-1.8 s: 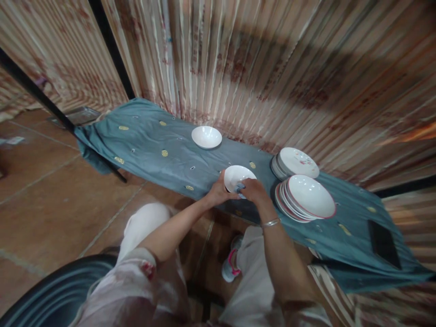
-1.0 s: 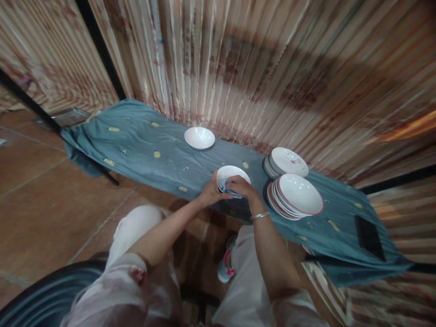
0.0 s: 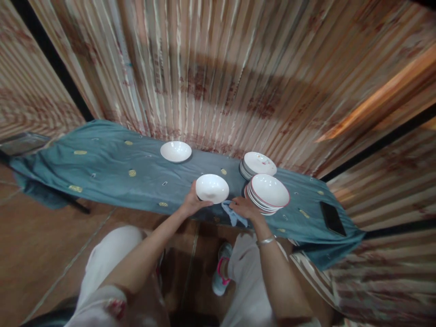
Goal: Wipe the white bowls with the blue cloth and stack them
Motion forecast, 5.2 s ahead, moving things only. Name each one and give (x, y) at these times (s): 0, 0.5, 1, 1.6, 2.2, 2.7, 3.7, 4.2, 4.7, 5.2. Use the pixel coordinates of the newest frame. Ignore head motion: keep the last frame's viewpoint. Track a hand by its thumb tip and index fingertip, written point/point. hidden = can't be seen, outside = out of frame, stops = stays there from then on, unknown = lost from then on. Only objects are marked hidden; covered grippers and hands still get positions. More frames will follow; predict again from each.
white bowl: (212, 189) (211, 187) (222, 181) (275, 184) (273, 187) stops
white bowl with blue flower: (176, 152) (176, 152) (176, 152) (176, 152) (176, 152) (176, 152) (176, 152) (176, 151) (180, 155) (195, 172)
blue cloth: (233, 213) (225, 204) (238, 199) (292, 208) (292, 211) (291, 213) (219, 207) (201, 208) (203, 198) (216, 183)
left hand: (213, 203)/(201, 180) (213, 200)/(202, 180) (222, 200)/(204, 168) (274, 200)/(261, 169) (276, 202)/(266, 175) (276, 201)/(265, 175) (202, 169)/(197, 168) (180, 159)/(175, 158) (184, 168)/(180, 162) (193, 185)/(192, 178)
right hand: (230, 204)/(231, 211) (225, 192)/(223, 198) (240, 187)/(236, 188) (297, 193)/(291, 187) (294, 195)/(286, 192) (292, 196)/(286, 191) (216, 194)/(208, 195) (199, 199)/(193, 201) (201, 187)/(198, 183) (216, 175)/(214, 172)

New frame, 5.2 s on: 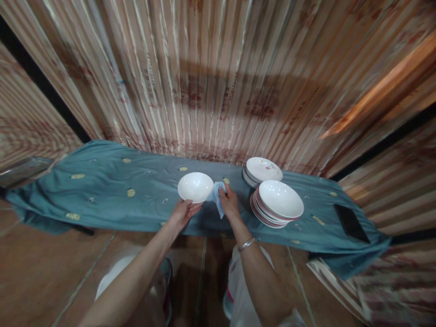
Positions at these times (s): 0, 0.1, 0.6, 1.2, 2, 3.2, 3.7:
white bowl with blue flower: (196, 187) (200, 193) (205, 190) (207, 185) (204, 186) (210, 186) (211, 187)
blue cloth: (219, 196) (217, 197) (208, 199) (196, 199) (209, 190) (202, 190) (215, 183)
left hand: (195, 201)/(193, 192) (198, 206)/(196, 197) (202, 202)/(198, 194) (195, 188)/(199, 185) (197, 189)/(199, 185) (201, 190)/(202, 185) (203, 191)/(203, 185)
right hand: (219, 188)/(216, 184) (219, 189)/(219, 183) (211, 204)/(208, 196) (202, 198)/(195, 191) (215, 191)/(211, 189) (206, 191)/(201, 181) (220, 190)/(216, 179)

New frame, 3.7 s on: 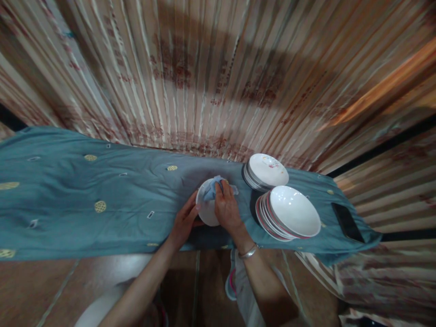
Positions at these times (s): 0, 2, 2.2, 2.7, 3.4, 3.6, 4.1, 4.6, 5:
blue cloth: (214, 188) (202, 223) (197, 218) (202, 202) (212, 197) (214, 202) (205, 217) (202, 203) (204, 198)
right hand: (220, 197)/(214, 182) (209, 216)/(197, 215) (205, 214)/(193, 211) (207, 203)/(199, 190) (216, 207)/(210, 198) (216, 211)/(209, 207) (211, 213)/(198, 212) (206, 212)/(199, 195) (209, 212)/(203, 193)

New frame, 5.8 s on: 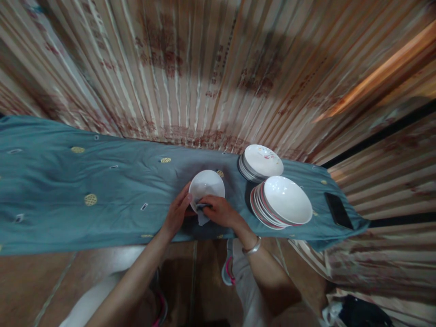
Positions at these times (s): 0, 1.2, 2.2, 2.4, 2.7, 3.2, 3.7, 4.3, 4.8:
blue cloth: (202, 212) (200, 187) (200, 198) (194, 204) (199, 211) (225, 192) (216, 183) (191, 186) (209, 209)
right hand: (204, 208)/(196, 207) (203, 195)/(202, 177) (204, 205)/(197, 197) (199, 207)/(188, 196) (202, 214)/(190, 206) (226, 204)/(214, 195) (221, 185)/(216, 173) (199, 196)/(186, 186) (209, 203)/(202, 210)

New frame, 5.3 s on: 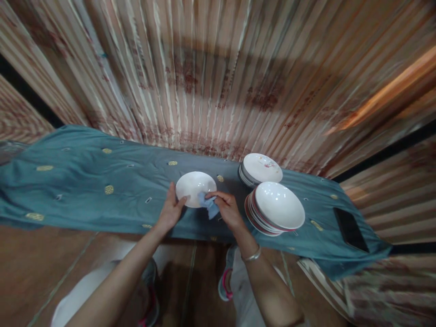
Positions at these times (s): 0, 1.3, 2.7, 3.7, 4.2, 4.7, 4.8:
white bowl with blue flower: (196, 189) (187, 190) (182, 189) (177, 193) (182, 188) (189, 191) (189, 192)
blue cloth: (209, 203) (213, 183) (197, 185) (178, 205) (181, 198) (195, 183) (196, 181)
left hand: (187, 195)/(175, 181) (185, 194)/(186, 194) (167, 186)/(176, 180) (161, 191)/(173, 186) (162, 188)/(178, 185) (172, 188)/(184, 186) (175, 188)/(184, 188)
right hand: (214, 198)/(206, 198) (221, 187)/(219, 173) (198, 182)/(199, 176) (175, 222)/(174, 201) (176, 214)/(165, 200) (189, 194)/(185, 178) (193, 191)/(189, 176)

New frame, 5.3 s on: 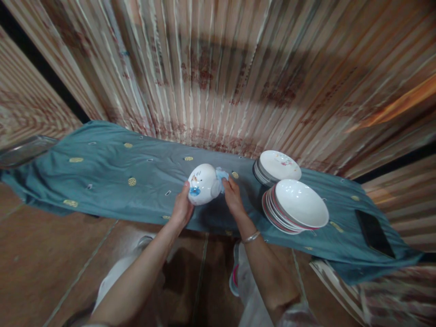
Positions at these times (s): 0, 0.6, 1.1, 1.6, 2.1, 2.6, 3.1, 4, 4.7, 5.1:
white bowl with blue flower: (204, 184) (199, 189) (201, 188) (204, 188) (199, 189) (199, 187) (204, 182) (210, 191) (214, 189) (201, 187)
blue cloth: (221, 180) (211, 185) (217, 187) (216, 181) (213, 189) (202, 195) (204, 188) (214, 179) (229, 177) (218, 184)
left hand: (189, 180)/(196, 178) (185, 186)/(196, 180) (185, 185)/(193, 180) (189, 183)/(197, 179) (184, 186)/(194, 181) (181, 183)/(195, 180) (186, 183)/(200, 179) (202, 189)/(205, 189) (201, 183)/(207, 188) (184, 183)/(194, 178)
right hand: (223, 178)/(218, 173) (208, 193)/(202, 181) (220, 191)/(214, 188) (218, 184)/(212, 176) (211, 199)/(214, 183) (196, 211)/(195, 195) (200, 203)/(198, 187) (213, 183)/(211, 170) (231, 175)/(223, 174) (221, 179)/(214, 178)

